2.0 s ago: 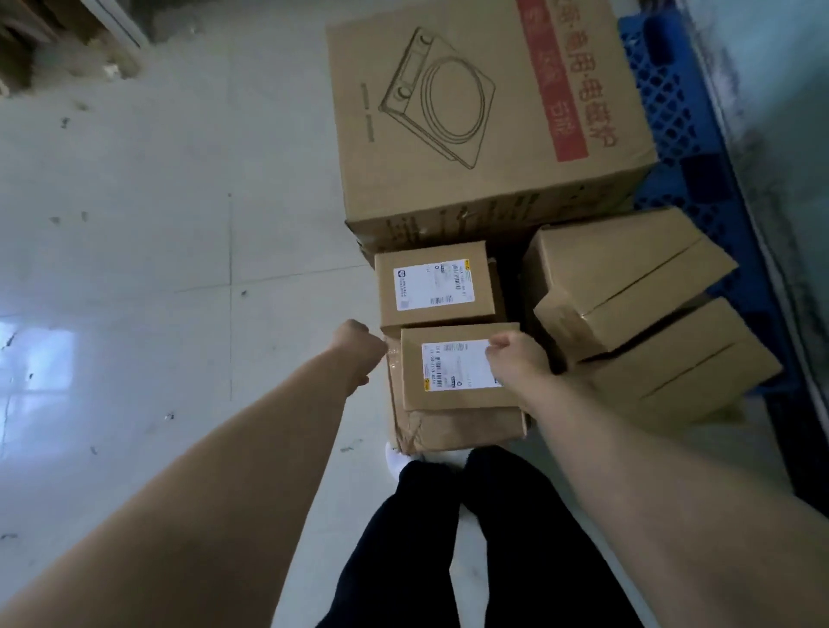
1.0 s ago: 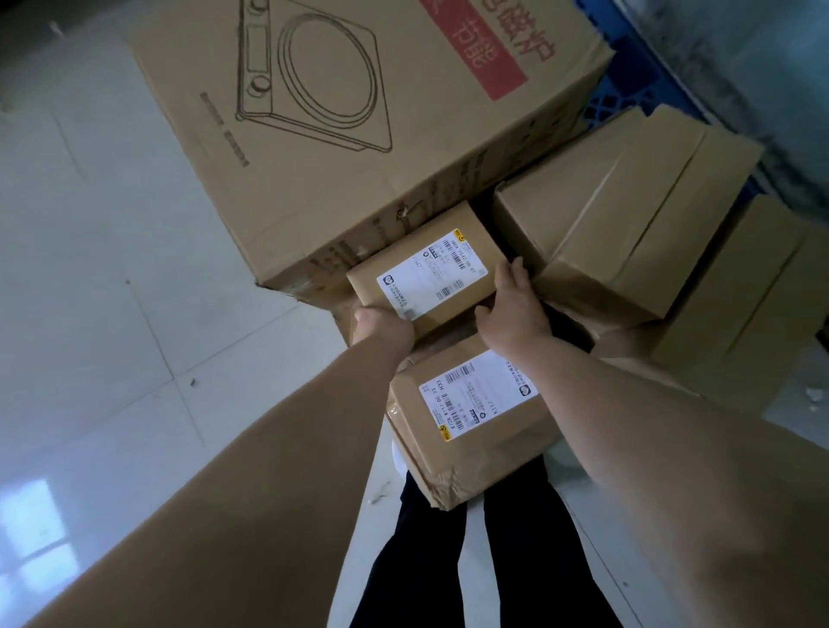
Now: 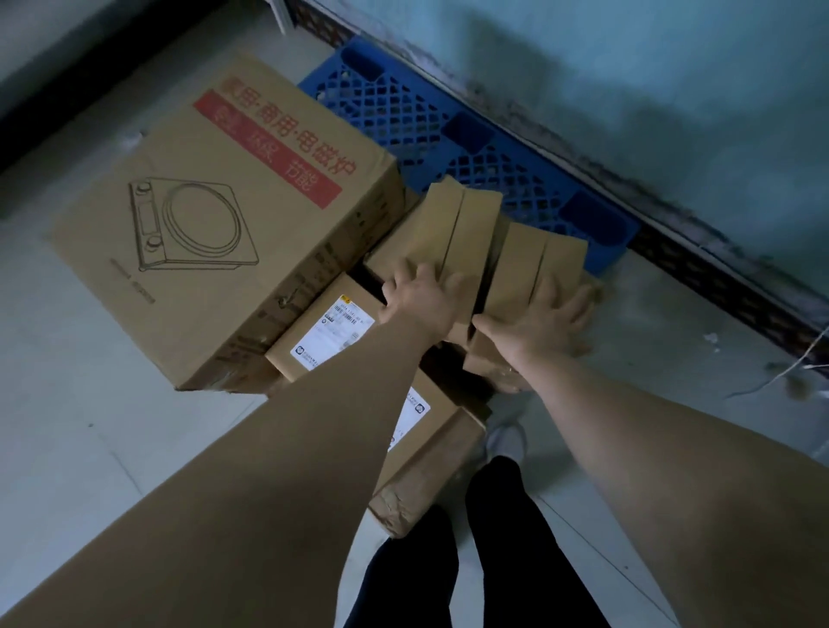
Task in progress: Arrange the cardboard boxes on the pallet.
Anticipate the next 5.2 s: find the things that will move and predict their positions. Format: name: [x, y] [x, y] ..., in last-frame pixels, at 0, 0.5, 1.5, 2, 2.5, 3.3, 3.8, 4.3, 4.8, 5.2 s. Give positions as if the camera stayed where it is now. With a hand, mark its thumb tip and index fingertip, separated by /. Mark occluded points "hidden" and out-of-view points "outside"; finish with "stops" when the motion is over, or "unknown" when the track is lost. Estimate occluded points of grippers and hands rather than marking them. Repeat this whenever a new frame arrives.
taped labelled cardboard box: [451, 253] [460, 253] [424, 225] [421, 226] [414, 229] stops
taped labelled cardboard box: [531, 295] [561, 288] [539, 282] [497, 283] [491, 285] [519, 298] [510, 290] [528, 304] [513, 321] [480, 411]
left hand: [458, 272]/[431, 263] [485, 311]/[403, 240] [448, 270]/[404, 227] [445, 268]/[428, 234] [451, 279]/[447, 242] [487, 267]/[466, 270] [540, 269]/[498, 258] [511, 308]/[468, 279] [496, 317]/[463, 311] [453, 363]/[440, 382]
right hand: [475, 322]/[551, 274] [525, 300]/[613, 278] [549, 298]/[600, 275] [483, 314]/[504, 314] [490, 283]/[522, 301] [523, 303]/[544, 313] [565, 301]/[549, 310] [548, 269]/[583, 305] [526, 319]/[527, 322] [492, 422]/[502, 405]

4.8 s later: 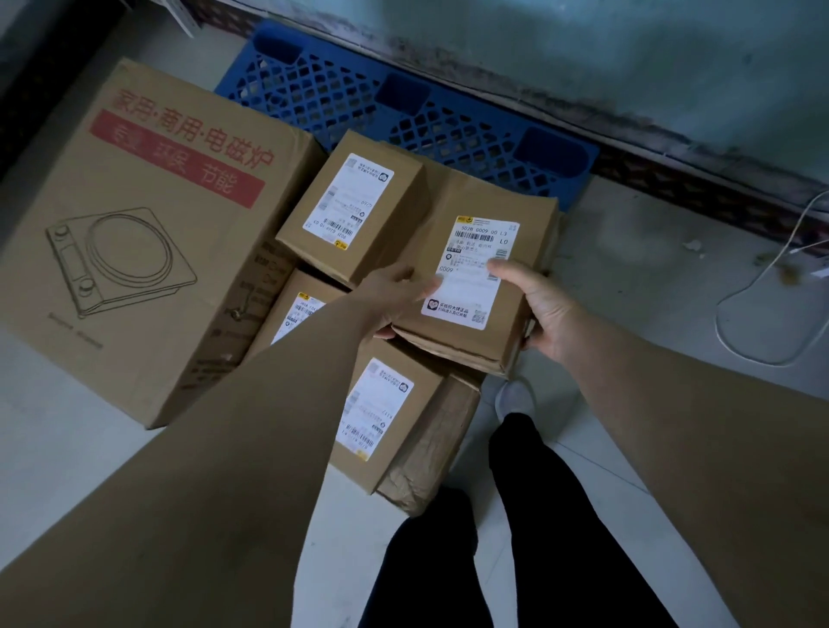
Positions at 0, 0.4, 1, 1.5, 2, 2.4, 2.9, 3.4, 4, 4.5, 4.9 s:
taped labelled cardboard box: [351, 203] [351, 203] [351, 203] [351, 203] [351, 203] [355, 202] [377, 209] [413, 271] [407, 372] [370, 402] [363, 396]
taped labelled cardboard box: [474, 273] [471, 347] [390, 366] [334, 310] [321, 312] [253, 436] stops
left hand: [450, 272]/[421, 276] [417, 332]/[412, 353] [334, 370]/[330, 371] [241, 359]/[257, 316] [250, 339]/[257, 295] [328, 259]/[312, 220] [336, 222]/[302, 207] [357, 283]/[339, 253] [327, 411]/[321, 364] [295, 441]/[293, 391] [232, 517]/[253, 474]
right hand: [481, 267]/[486, 271] [468, 381]/[480, 361] [361, 432]/[381, 411] [284, 364]/[317, 344] [316, 324]/[330, 329] [386, 197]/[437, 181] [372, 189]/[415, 199] [393, 277]/[433, 276] [393, 407]/[454, 381] [357, 441]/[386, 436] [381, 518]/[400, 500]

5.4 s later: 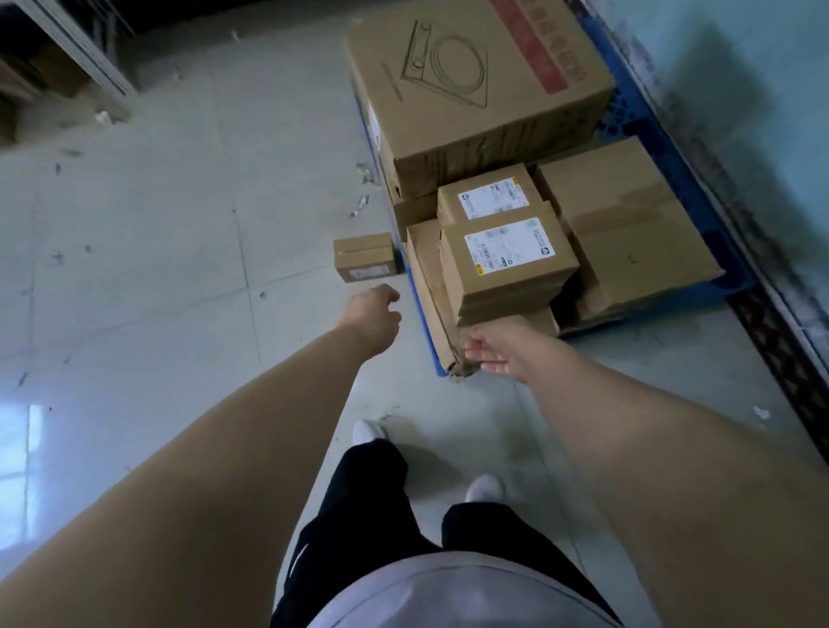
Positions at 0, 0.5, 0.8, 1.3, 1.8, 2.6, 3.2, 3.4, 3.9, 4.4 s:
taped labelled cardboard box: [367, 258] [367, 258] [367, 258] [356, 244] [331, 250] [163, 95] [307, 146] [333, 168] [451, 93] [630, 61]
left hand: [391, 307]/[393, 289] [214, 262]/[216, 244] [232, 234]/[232, 221] [311, 243]/[315, 235] [282, 244]/[288, 228] [125, 66]/[168, 14] [288, 147]/[305, 136] [317, 148]/[322, 138] [450, 75]/[435, 83] [572, 46]/[570, 43]
right hand: [471, 336]/[465, 336] [282, 266]/[276, 262] [301, 237]/[309, 241] [344, 263]/[353, 233] [315, 264]/[338, 230] [124, 108]/[242, 48] [271, 125]/[463, 128] [348, 129]/[428, 170] [474, 79]/[475, 116] [633, 62]/[633, 92]

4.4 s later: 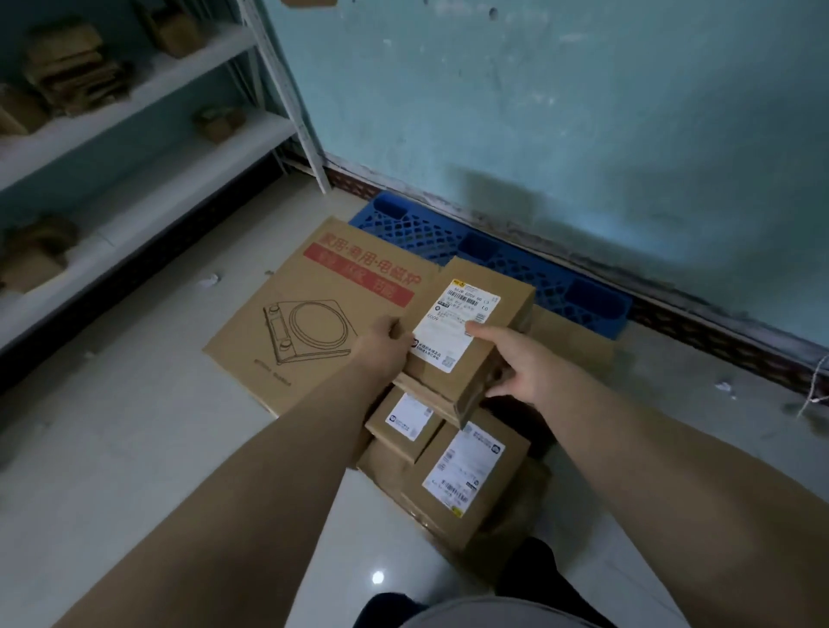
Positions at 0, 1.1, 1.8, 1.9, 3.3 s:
taped labelled cardboard box: [460, 330] [430, 326] [481, 305] [478, 306] [453, 314]
left hand: [408, 330]/[403, 318] [380, 345]/[379, 325] [414, 345]/[417, 335] [416, 352]/[421, 342] [370, 414]/[376, 417]
right hand: [462, 328]/[475, 333] [434, 326]/[460, 329] [483, 303]/[507, 314] [480, 304]/[498, 314] [462, 367]/[455, 370]

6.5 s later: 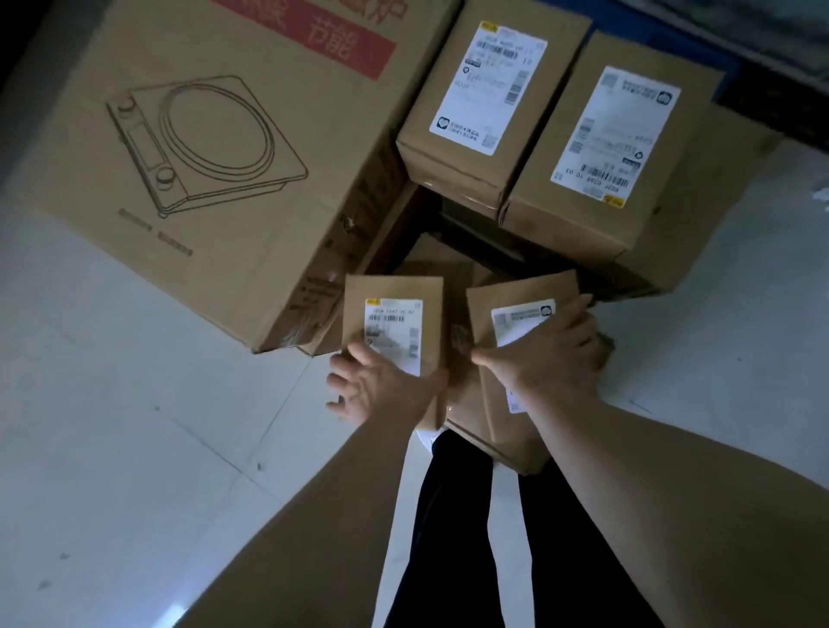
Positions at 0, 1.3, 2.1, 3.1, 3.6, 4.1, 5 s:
small labelled cardboard box: [394, 344] [432, 363] stops
small labelled cardboard box: [531, 350] [481, 271] stops
taped labelled cardboard box: [614, 140] [614, 140] [621, 126] [698, 126] [677, 116] [690, 142] [598, 356]
taped labelled cardboard box: [490, 93] [490, 93] [490, 93] [496, 88] [520, 96] [508, 164] [509, 441]
left hand: [446, 370]/[359, 349] [238, 374]/[258, 379] [449, 153]/[450, 148] [547, 132]/[460, 104] [576, 138]/[457, 76] [602, 193]/[436, 158] [581, 425]/[472, 476]
right hand: [470, 348]/[592, 295] [383, 243]/[366, 228] [595, 143]/[683, 97] [619, 114]/[783, 55] [601, 103]/[752, 44] [607, 154]/[766, 38] [566, 403]/[583, 286]

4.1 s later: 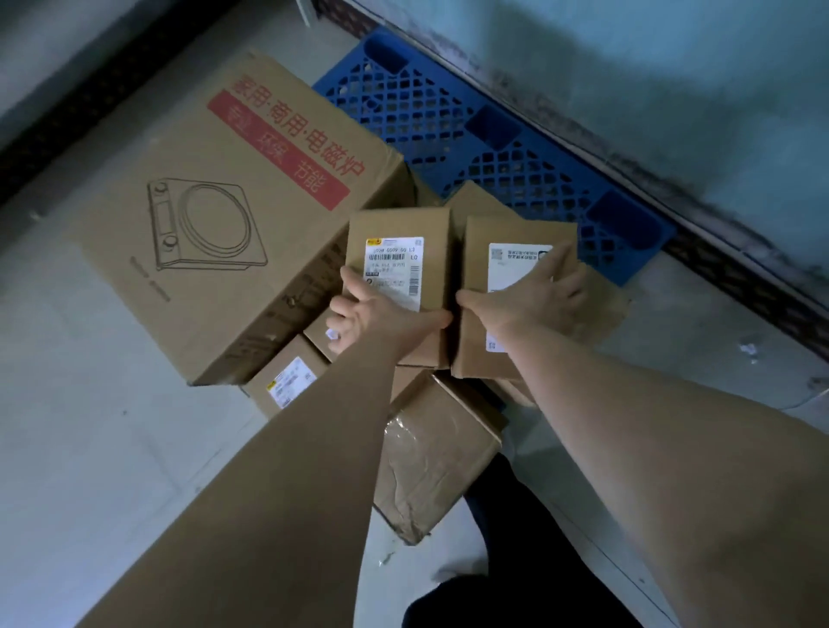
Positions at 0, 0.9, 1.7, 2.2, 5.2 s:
taped labelled cardboard box: [518, 297] [467, 447] [455, 433] stops
taped labelled cardboard box: [398, 284] [384, 506] stops
left hand: [449, 319]/[345, 271] [442, 500]/[345, 527] [401, 516]/[339, 548] [333, 625]/[341, 626] unknown
right hand: [458, 293]/[569, 241] [436, 478]/[466, 382] [462, 469]/[515, 416] [487, 545]/[465, 538] unknown

